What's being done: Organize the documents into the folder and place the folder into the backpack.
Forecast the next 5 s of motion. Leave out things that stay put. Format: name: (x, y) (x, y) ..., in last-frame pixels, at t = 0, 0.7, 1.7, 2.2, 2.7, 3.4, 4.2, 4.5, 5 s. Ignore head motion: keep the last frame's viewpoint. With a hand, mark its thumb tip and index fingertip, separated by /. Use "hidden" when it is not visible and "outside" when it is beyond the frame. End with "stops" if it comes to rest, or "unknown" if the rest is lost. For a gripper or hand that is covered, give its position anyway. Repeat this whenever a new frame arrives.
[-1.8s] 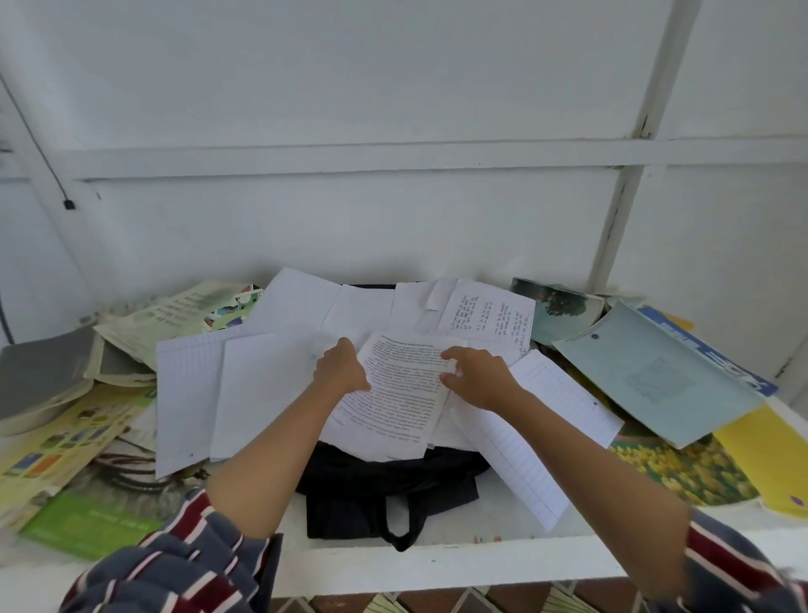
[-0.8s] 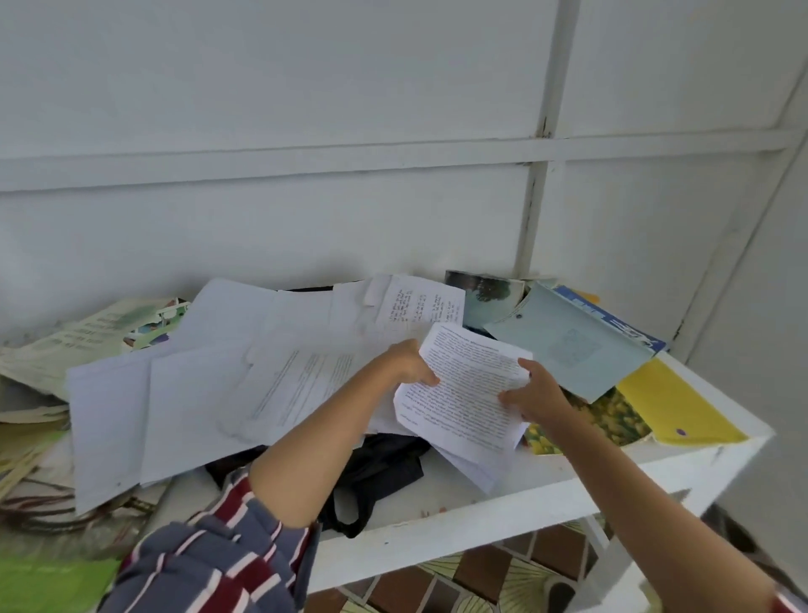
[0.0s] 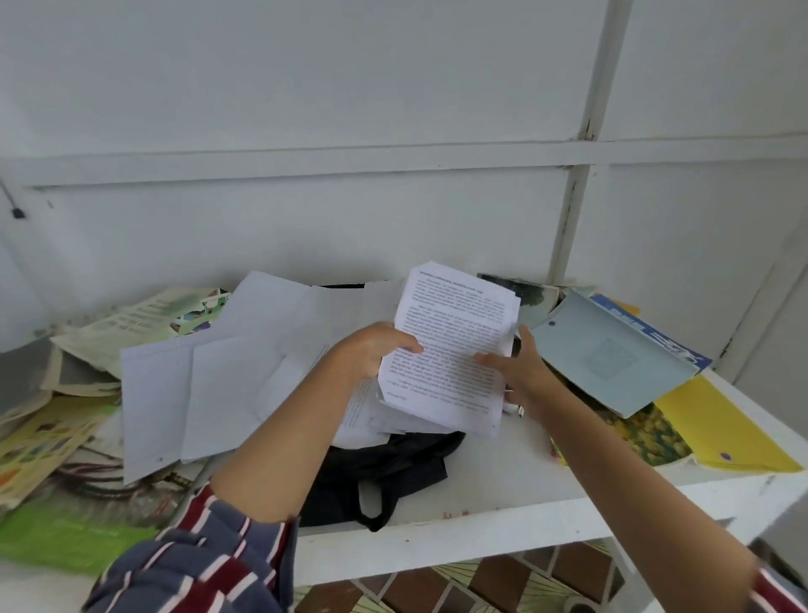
stack of printed papers: (451, 348) (432, 370) (454, 322) (430, 272) (388, 289) (350, 388) (423, 309) (443, 322) (435, 290)
left hand: (422, 356)/(425, 348) (408, 362)/(393, 326) (428, 328)/(435, 299) (392, 288)/(399, 252) (345, 294)/(352, 267) (319, 383)/(324, 350) (394, 307)/(399, 278) (416, 322)/(422, 298) (412, 292)/(413, 267)
right hand: (474, 357)/(508, 327) (458, 370)/(478, 335) (472, 327)/(481, 306) (452, 270)/(463, 230) (414, 295)/(423, 251) (372, 379)/(390, 350) (446, 300)/(447, 271) (463, 314)/(467, 292) (454, 279)/(459, 250)

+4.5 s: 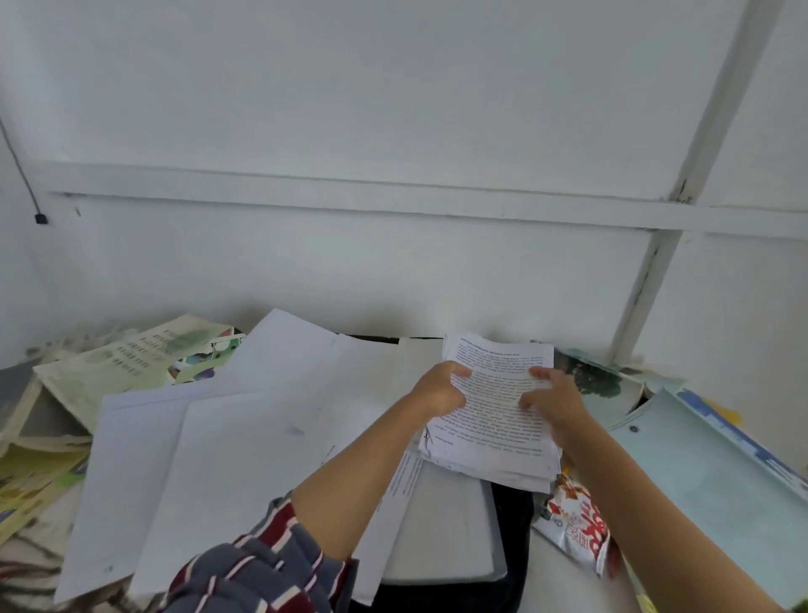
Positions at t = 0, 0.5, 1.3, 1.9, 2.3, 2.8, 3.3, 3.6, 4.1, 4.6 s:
stack of printed papers: (494, 409) (492, 372) (360, 489) (347, 486) (384, 386) (445, 399) (442, 398) (437, 385) (377, 355) (369, 408)
left hand: (459, 404)/(469, 373) (461, 371)/(465, 337) (337, 468)/(320, 408) (317, 466)/(313, 409) (350, 357)/(342, 304) (420, 375)/(405, 346) (423, 382)/(406, 357) (417, 382)/(404, 343) (342, 337)/(351, 304) (335, 385)/(349, 353)
right hand: (522, 405)/(527, 373) (519, 363)/(527, 325) (396, 465)/(417, 431) (377, 481)/(412, 435) (422, 379)/(449, 329) (476, 377)/(483, 339) (468, 378)/(468, 351) (463, 365)/(458, 331) (405, 337)/(407, 302) (391, 390)/(400, 361)

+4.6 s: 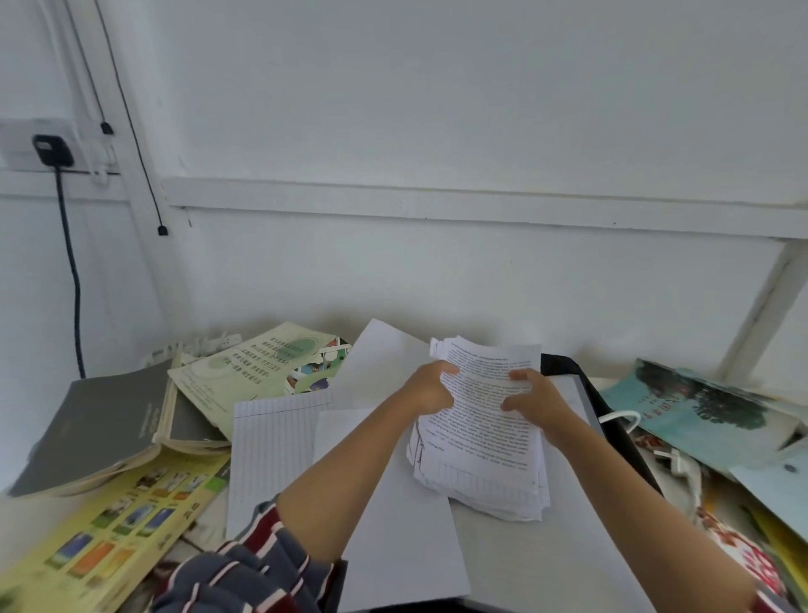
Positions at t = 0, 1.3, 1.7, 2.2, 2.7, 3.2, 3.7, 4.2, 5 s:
stack of printed papers: (480, 426) (526, 367) (523, 350) (405, 475) (393, 495) (332, 457) (316, 484) (315, 482) (401, 388)
left hand: (447, 401)/(455, 367) (491, 378)/(502, 342) (467, 378)/(494, 328) (373, 482)/(383, 421) (370, 501)/(373, 436) (289, 461)/(274, 393) (274, 487)/(269, 424) (264, 475)/(269, 421) (350, 372)/(368, 330)
right hand: (505, 409)/(508, 378) (550, 385)/(558, 365) (543, 374)/(537, 343) (439, 470)/(429, 422) (435, 497)/(421, 444) (374, 456)/(366, 399) (347, 467)/(348, 416) (345, 468)/(350, 412) (434, 395)/(436, 345)

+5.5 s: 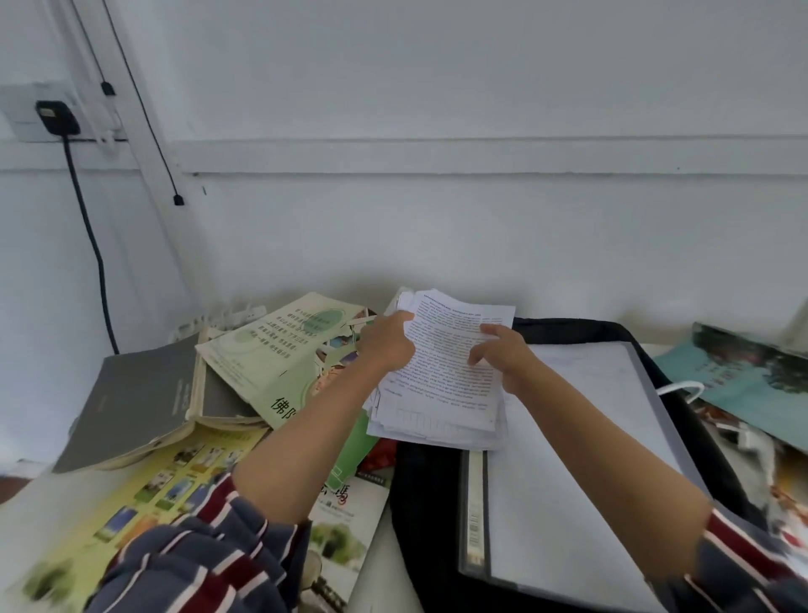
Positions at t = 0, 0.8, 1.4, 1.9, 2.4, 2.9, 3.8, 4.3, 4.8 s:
stack of printed papers: (442, 369) (453, 338) (598, 360) (566, 370) (590, 376) (709, 421) outside (561, 398) (488, 424)
translucent plastic folder: (574, 461) (574, 461) (574, 461) (574, 461) (574, 461) (574, 461) (586, 483) (468, 446) (433, 450)
left hand: (396, 341)/(407, 309) (408, 322)/(427, 285) (524, 382)/(549, 340) (511, 423)/(541, 394) (532, 428)/(557, 397) (637, 386)/(637, 355) (571, 391)/(601, 382) (315, 345)/(324, 356) (305, 373)/(308, 336)
right hand: (468, 364)/(474, 329) (485, 336)/(486, 286) (625, 375)/(648, 339) (599, 409)/(597, 388) (608, 429)/(617, 417) (739, 415)/(727, 372) outside (595, 386)/(582, 345) (511, 421)/(502, 387)

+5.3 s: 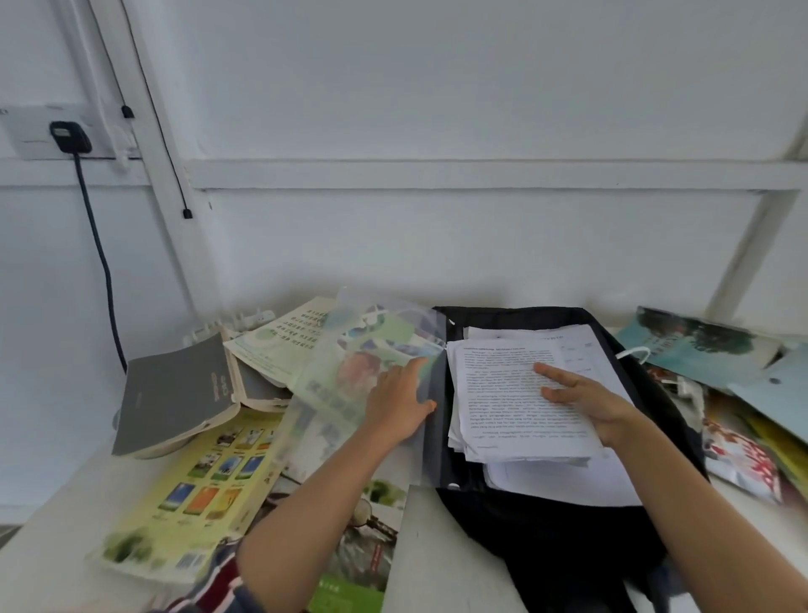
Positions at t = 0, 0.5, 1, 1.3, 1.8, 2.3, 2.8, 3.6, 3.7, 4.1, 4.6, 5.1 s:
stack of printed papers: (520, 401) (520, 400) (511, 395) (504, 386) (487, 371) (434, 379) (416, 388) (395, 373) (382, 373) (375, 377) (370, 378) (413, 372)
translucent plastic folder: (452, 407) (450, 405) (448, 402) (454, 408) (454, 408) (463, 406) (467, 407) (467, 403) (462, 405) (459, 406) (455, 408) (489, 402)
left hand: (433, 398)/(423, 354) (417, 400)/(433, 356) (418, 385)/(412, 392) (449, 384)/(417, 358) (467, 378)/(440, 360) (352, 333)/(331, 321) (346, 362)/(317, 336) (353, 366)/(326, 318) (349, 370)/(323, 318) (341, 372)/(315, 315) (343, 377)/(318, 314) (428, 328)/(406, 250)
right hand: (540, 395)/(528, 370) (539, 395)/(529, 369) (526, 391)/(514, 363) (522, 388)/(511, 364) (505, 366)/(496, 343) (466, 361)/(497, 335) (460, 380)/(473, 347) (441, 363)/(451, 335) (437, 364)/(444, 335) (429, 391)/(441, 363) (417, 395)/(418, 388) (465, 295)/(470, 287)

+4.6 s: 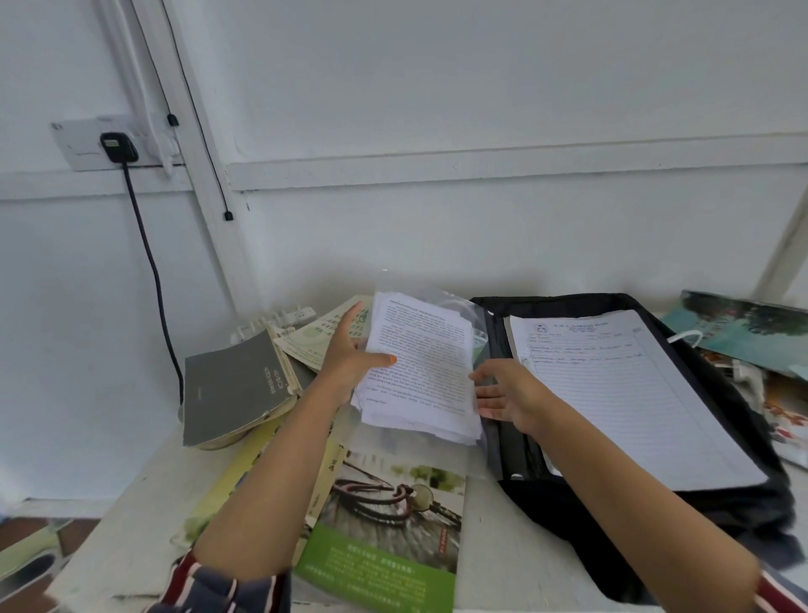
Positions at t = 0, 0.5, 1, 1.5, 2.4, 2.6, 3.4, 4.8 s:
stack of printed papers: (420, 368) (468, 360) (605, 372) (608, 398) (610, 387) (605, 396) (596, 351) (422, 366)
translucent plastic folder: (511, 394) (553, 386) (638, 392) (629, 400) (629, 391) (624, 397) (643, 381) (509, 395)
left hand: (395, 367)/(365, 307) (483, 315)/(455, 240) (604, 342)/(602, 323) (557, 393)/(500, 358) (554, 340)/(513, 334) (547, 367)/(502, 334) (599, 266)/(577, 285) (392, 343)/(395, 344)
right hand: (469, 383)/(468, 376) (522, 281)/(522, 274) (675, 353)/(663, 308) (679, 382)/(679, 350) (678, 389)/(676, 378) (681, 386)/(685, 369) (627, 329)/(600, 293) (484, 355)/(474, 350)

